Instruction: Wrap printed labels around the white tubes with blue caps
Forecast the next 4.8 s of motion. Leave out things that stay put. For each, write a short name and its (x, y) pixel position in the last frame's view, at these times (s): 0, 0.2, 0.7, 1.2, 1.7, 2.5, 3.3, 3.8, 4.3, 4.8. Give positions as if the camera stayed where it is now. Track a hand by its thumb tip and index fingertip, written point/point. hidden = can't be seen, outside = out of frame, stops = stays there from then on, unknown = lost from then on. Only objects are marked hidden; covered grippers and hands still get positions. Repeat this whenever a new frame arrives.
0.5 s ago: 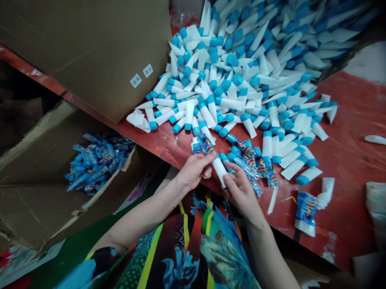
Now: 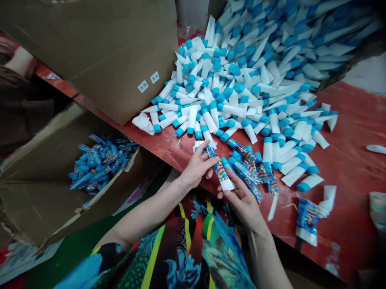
white tube with blue cap: (222, 173) (221, 171) (226, 169) (254, 187) hidden hidden hidden hidden hidden hidden
blue printed label sleeve: (217, 163) (218, 165) (227, 172) (256, 190) hidden hidden hidden hidden hidden hidden
white tube with blue cap: (249, 131) (249, 131) (249, 131) (249, 131) (249, 132) (217, 162) (229, 163) (218, 179) (215, 176) (215, 175)
blue printed label sleeve: hidden hidden hidden (205, 151) (204, 155) (201, 153) (211, 165) (206, 160) (208, 162) (209, 164)
left hand: (223, 157)/(210, 140) (225, 160)/(214, 144) (236, 166)/(223, 152) (206, 156)/(199, 152) (201, 155)/(197, 157) (199, 148)/(198, 155) (219, 154)/(209, 166) (210, 145)/(202, 158) (208, 149)/(204, 159) (213, 152)/(207, 165)
right hand: (222, 188)/(222, 171) (219, 185)/(221, 174) (225, 182)/(231, 179) (252, 165)/(252, 169) (248, 137)/(248, 127) (206, 159)/(209, 162) (212, 160)/(218, 159) (216, 179)/(213, 167) (211, 176)/(213, 163) (214, 175)/(208, 163)

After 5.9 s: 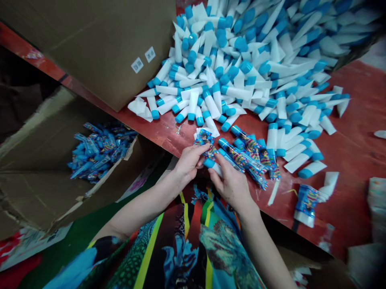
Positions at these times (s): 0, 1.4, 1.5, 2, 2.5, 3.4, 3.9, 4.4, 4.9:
white tube with blue cap: (214, 167) (223, 168) (224, 168) (221, 164) (225, 165) (228, 159) (228, 159) (229, 160) hidden
blue printed label sleeve: (209, 150) (210, 151) (210, 151) (214, 153) (216, 146) (230, 161) (230, 161) (230, 163) hidden
left hand: (213, 140)/(203, 153) (206, 140)/(203, 154) (208, 138)/(203, 155) (217, 140)/(209, 158) (235, 148)/(222, 164) (220, 144)/(212, 134) (203, 141)/(194, 133) (235, 170)/(222, 146) (252, 143)/(239, 130)
right hand: (210, 168)/(209, 155) (220, 170)/(221, 153) (219, 169)/(222, 153) (217, 166)/(216, 151) (229, 165)/(228, 158) (241, 166)/(241, 162) (265, 130)/(270, 124) (250, 141)/(253, 137) (248, 137)/(242, 134)

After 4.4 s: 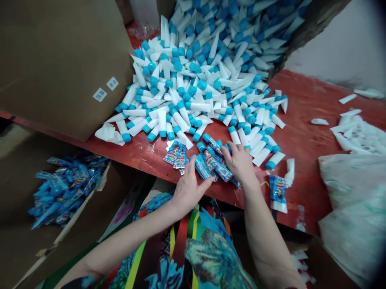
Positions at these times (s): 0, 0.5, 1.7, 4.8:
bunch of labeled tubes: (217, 162) (221, 160) (51, 182) hidden
left hand: (210, 177)/(196, 156) (220, 150)/(208, 139) (44, 162)/(52, 161) (194, 153)/(194, 160)
right hand: (221, 147)/(224, 142) (214, 145)/(212, 142) (37, 219)/(43, 212) unknown

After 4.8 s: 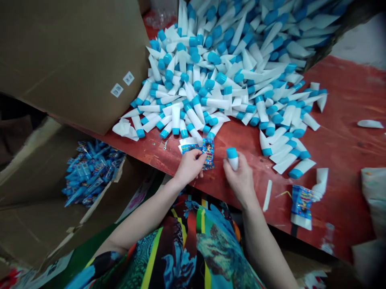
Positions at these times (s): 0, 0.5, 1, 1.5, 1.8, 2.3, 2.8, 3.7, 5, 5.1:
white tube with blue cap: hidden (229, 153) (226, 162) (222, 170) (222, 169) (221, 166) (221, 168) (239, 171) stops
blue printed label sleeve: (207, 153) (209, 153) (213, 157) (212, 156) (211, 149) (216, 151) (217, 156) (241, 174) stops
white tube with blue cap: (265, 144) (265, 144) (265, 144) (265, 144) (265, 144) (265, 144) (265, 144) (265, 144) (237, 185) (237, 178)
blue printed label sleeve: hidden hidden hidden hidden hidden (203, 155) (203, 155) (203, 155) (217, 178) (220, 173)
left hand: (207, 153)/(207, 161) (218, 150)/(211, 162) (216, 141)/(207, 155) (212, 142)/(207, 154) (222, 151)/(214, 166) (231, 157)/(220, 173) (227, 154)/(219, 166) (228, 179)/(227, 182) (211, 178)/(216, 180) (215, 176)/(221, 175)

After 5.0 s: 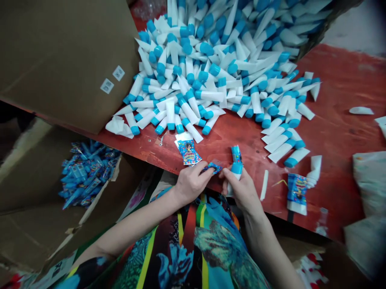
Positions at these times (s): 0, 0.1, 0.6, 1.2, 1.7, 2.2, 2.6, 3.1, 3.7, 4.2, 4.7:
white tube with blue cap: (233, 177) (233, 170) (231, 150) (222, 152) (220, 161) (211, 168) (213, 165) (213, 164) stops
blue printed label sleeve: (212, 169) (215, 164) (203, 153) (198, 155) (196, 151) (197, 152) (196, 152) (198, 153) (195, 143) (197, 146) (203, 155)
left hand: (208, 171)/(213, 173) (212, 169)/(218, 168) (208, 151)/(204, 159) (206, 141)/(202, 155) (200, 139)/(195, 154) (198, 139)/(195, 153) (199, 138)/(194, 152) (200, 142)/(197, 154) (216, 148)/(209, 163) (220, 147)/(215, 163) (214, 145)/(211, 152)
right hand: (220, 165)/(224, 173) (218, 159)/(225, 164) (214, 145)/(223, 144) (205, 149)/(215, 146) (216, 158)/(211, 151) (208, 171)/(204, 154) (209, 169)/(206, 152) (210, 167)/(207, 150) (219, 166)/(218, 160) (215, 164)/(217, 160) (214, 175)/(215, 161)

